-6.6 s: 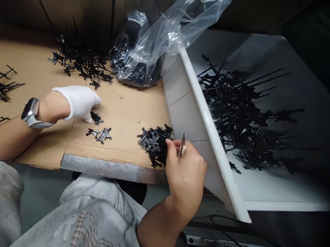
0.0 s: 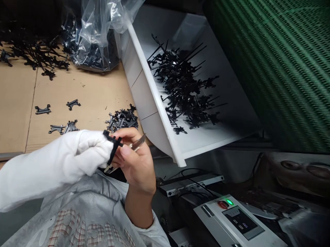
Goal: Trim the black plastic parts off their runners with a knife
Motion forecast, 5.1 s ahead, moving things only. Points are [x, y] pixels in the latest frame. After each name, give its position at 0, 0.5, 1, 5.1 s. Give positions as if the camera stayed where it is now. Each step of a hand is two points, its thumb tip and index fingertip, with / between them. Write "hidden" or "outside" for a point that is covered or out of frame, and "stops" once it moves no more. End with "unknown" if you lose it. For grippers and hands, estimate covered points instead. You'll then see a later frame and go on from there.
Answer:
small craft knife: [131, 148] [142, 128] [142, 135] [114, 147]
left hand: [111, 153]/[90, 165] [79, 104]/[64, 102] [72, 106]/[71, 108] unknown
right hand: [117, 144]/[110, 137] [134, 121]/[133, 127] [127, 120]/[128, 126] [106, 153]/[94, 123]

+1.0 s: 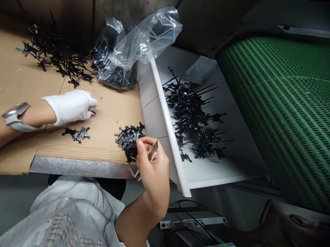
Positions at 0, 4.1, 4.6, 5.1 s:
small craft knife: [150, 155] [131, 164] [132, 160] [135, 158]
small black plastic part: [92, 111] hidden [127, 158] [126, 154]
right hand: [138, 138]/[136, 143] [122, 168]/[117, 138] [120, 159]/[113, 141] [124, 156]/[118, 140]

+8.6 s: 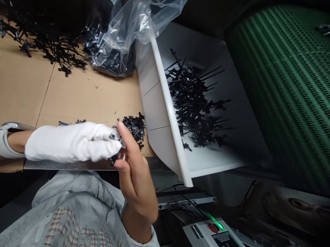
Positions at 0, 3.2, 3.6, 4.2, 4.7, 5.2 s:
small craft knife: [122, 155] [139, 159] [142, 160] [147, 138] [151, 143] [123, 149]
small black plastic part: [79, 125] [79, 125] [79, 125] [79, 125] [83, 124] [106, 122]
right hand: [112, 162]/[120, 118] [126, 163]/[111, 137] [122, 153]/[119, 135] [141, 132]/[140, 125] [139, 131]/[141, 125] [107, 139]/[113, 123]

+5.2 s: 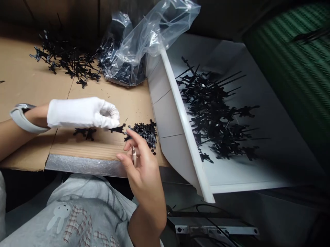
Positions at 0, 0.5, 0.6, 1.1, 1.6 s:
small craft knife: [134, 156] [152, 164] [145, 165] [142, 165] [142, 166]
small black plastic part: [118, 129] [131, 156] [132, 156] [135, 153] [135, 152]
left hand: [118, 128]/[107, 130] [132, 159]/[116, 165] unknown
right hand: [119, 146]/[124, 130] [138, 152]/[127, 135] [149, 164]/[138, 128] [131, 165]/[148, 131] [134, 167]/[139, 135]

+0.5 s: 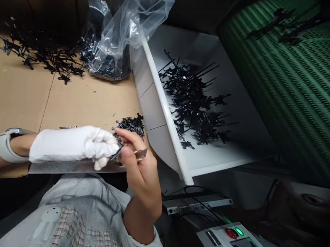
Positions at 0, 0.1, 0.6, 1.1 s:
small craft knife: [136, 156] [129, 157] [125, 158] [124, 158]
right hand: [121, 145]/[112, 130] [131, 156]/[122, 122] [117, 159]/[128, 123] [118, 160]/[119, 128]

